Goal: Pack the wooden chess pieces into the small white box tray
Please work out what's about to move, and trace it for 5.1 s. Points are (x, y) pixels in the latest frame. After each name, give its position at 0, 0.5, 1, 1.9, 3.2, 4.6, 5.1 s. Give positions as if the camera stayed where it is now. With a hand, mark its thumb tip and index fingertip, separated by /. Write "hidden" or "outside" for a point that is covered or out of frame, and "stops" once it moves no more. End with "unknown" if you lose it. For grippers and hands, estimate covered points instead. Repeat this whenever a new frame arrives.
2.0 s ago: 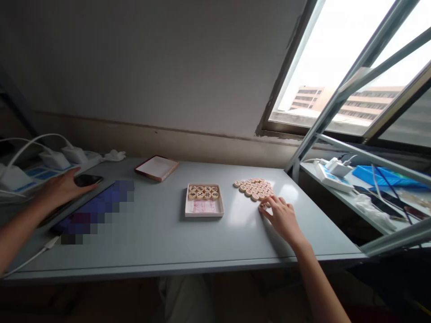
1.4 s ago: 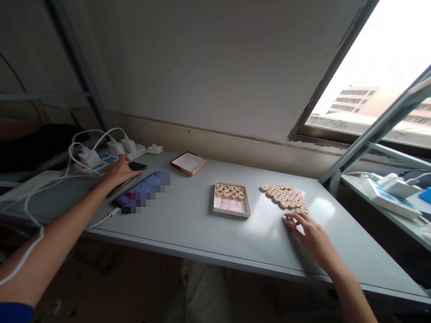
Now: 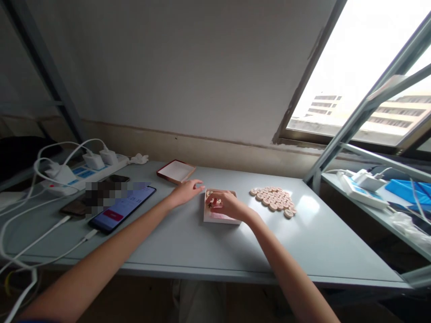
round wooden chess piece: hidden hidden (274, 205) (217, 200) stops
left hand: (206, 186)/(203, 183) (213, 188)/(213, 190) (213, 188)/(210, 191) (207, 184)/(207, 185) stops
right hand: (213, 207)/(208, 207) (213, 209)/(209, 208) (272, 201)/(272, 200) (219, 203)/(216, 200) (222, 197)/(222, 198) (226, 205)/(223, 199) (227, 202)/(228, 199)

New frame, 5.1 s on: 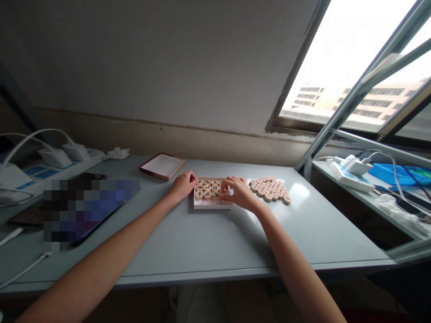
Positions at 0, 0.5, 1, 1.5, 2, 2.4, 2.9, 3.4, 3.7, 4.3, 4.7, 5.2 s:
round wooden chess piece: hidden (248, 183) (251, 188) (230, 186) (227, 195) stops
round wooden chess piece: hidden hidden hidden hidden hidden hidden hidden (250, 188) (232, 179) (201, 201) stops
right hand: (221, 196)/(222, 192) (245, 182)/(246, 181) (254, 190)/(253, 188) (231, 190)/(229, 185) (226, 196)/(227, 195) (224, 198)/(228, 198) (248, 180)/(248, 179) (252, 187)/(250, 186) (231, 180)/(235, 178) (203, 198)/(208, 203) (204, 197)/(209, 202) (257, 182)/(255, 184)

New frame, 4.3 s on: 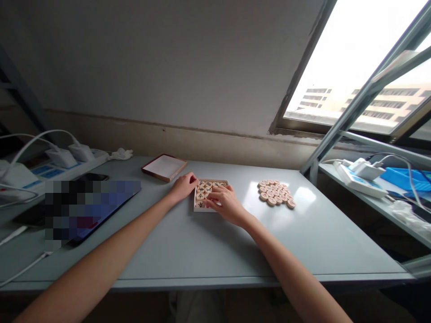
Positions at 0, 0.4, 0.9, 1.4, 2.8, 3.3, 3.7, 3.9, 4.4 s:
round wooden chess piece: hidden hidden (255, 189) (241, 185) (211, 204) stops
round wooden chess piece: hidden hidden hidden hidden hidden hidden hidden (251, 185) (233, 181)
right hand: (203, 200)/(208, 206) (204, 199)/(210, 205) (260, 185)/(258, 187) (243, 187)/(239, 185) (216, 205)/(216, 205) (232, 184)/(230, 185) (256, 182)/(263, 183) (251, 184)/(255, 183) (239, 187)/(239, 180)

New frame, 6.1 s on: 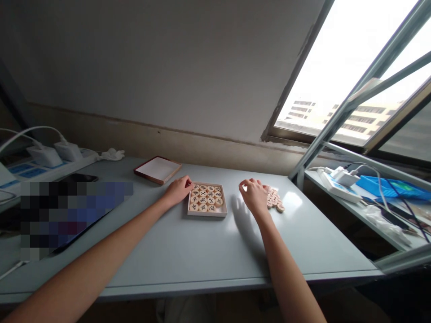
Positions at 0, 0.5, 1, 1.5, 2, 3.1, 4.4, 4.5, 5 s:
small white box tray: (207, 200) (207, 200) (207, 200) (207, 200) (207, 200) (218, 216) stops
round wooden chess piece: hidden (241, 194) (228, 193) (221, 206) (220, 208) (232, 229) stops
round wooden chess piece: hidden hidden hidden hidden hidden hidden (224, 189) (218, 195) (216, 197)
left hand: (193, 184)/(192, 186) (193, 184)/(192, 186) (193, 184)/(192, 186) (193, 184)/(192, 186) (193, 184)/(192, 186) (207, 192)/(205, 196) stops
right hand: (241, 185)/(240, 187) (242, 192)/(242, 190) (228, 193)/(229, 192) (223, 209)/(221, 202) (223, 210)/(220, 202) (209, 197)/(209, 192) (225, 192)/(223, 186) (219, 198)/(217, 192) (218, 201)/(214, 195)

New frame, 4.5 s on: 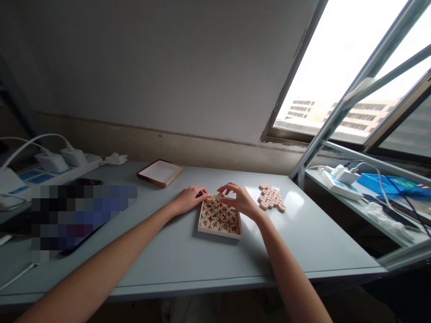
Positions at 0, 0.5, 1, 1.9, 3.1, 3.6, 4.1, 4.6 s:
small white box tray: (220, 217) (220, 217) (220, 217) (222, 214) (222, 208) stops
round wooden chess piece: (205, 223) (205, 223) (205, 223) (208, 221) (208, 214) (209, 213) stops
round wooden chess piece: (215, 224) (215, 224) (215, 224) (217, 222) (217, 215) (218, 213) stops
round wooden chess piece: (224, 227) (224, 227) (224, 227) (226, 223) (226, 216) (227, 213) stops
round wooden chess piece: (234, 229) (234, 229) (234, 229) (235, 224) (235, 217) (235, 214) stops
round wooden chess piece: hidden hidden hidden hidden (258, 207) (231, 193) (231, 193) hidden
left hand: (210, 195)/(209, 197) (211, 195)/(209, 197) (206, 191)/(204, 191) (204, 202)/(199, 210) (204, 197)/(200, 207) stops
right hand: (220, 199)/(218, 193) (219, 202)/(215, 196) (246, 193)/(247, 192) (229, 193)/(229, 192) (258, 211)/(256, 206) (229, 195)/(226, 186) (227, 193)/(227, 186) (223, 194)/(222, 189)

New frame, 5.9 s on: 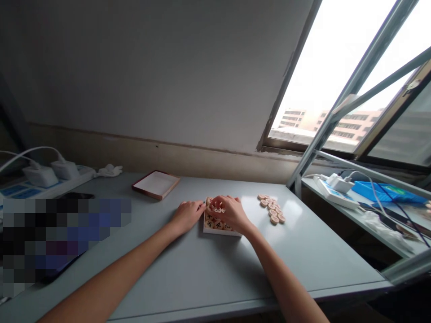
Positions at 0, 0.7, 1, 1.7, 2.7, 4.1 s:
round wooden chess piece: hidden hidden (254, 206) (215, 205) (210, 207) (210, 207)
round wooden chess piece: hidden hidden hidden (255, 203) (255, 203) (227, 208)
right hand: (209, 210)/(214, 207) (260, 208)/(263, 201) (257, 202)/(253, 204) (219, 207)/(219, 205) (223, 207)/(227, 210) (228, 212)/(225, 207)

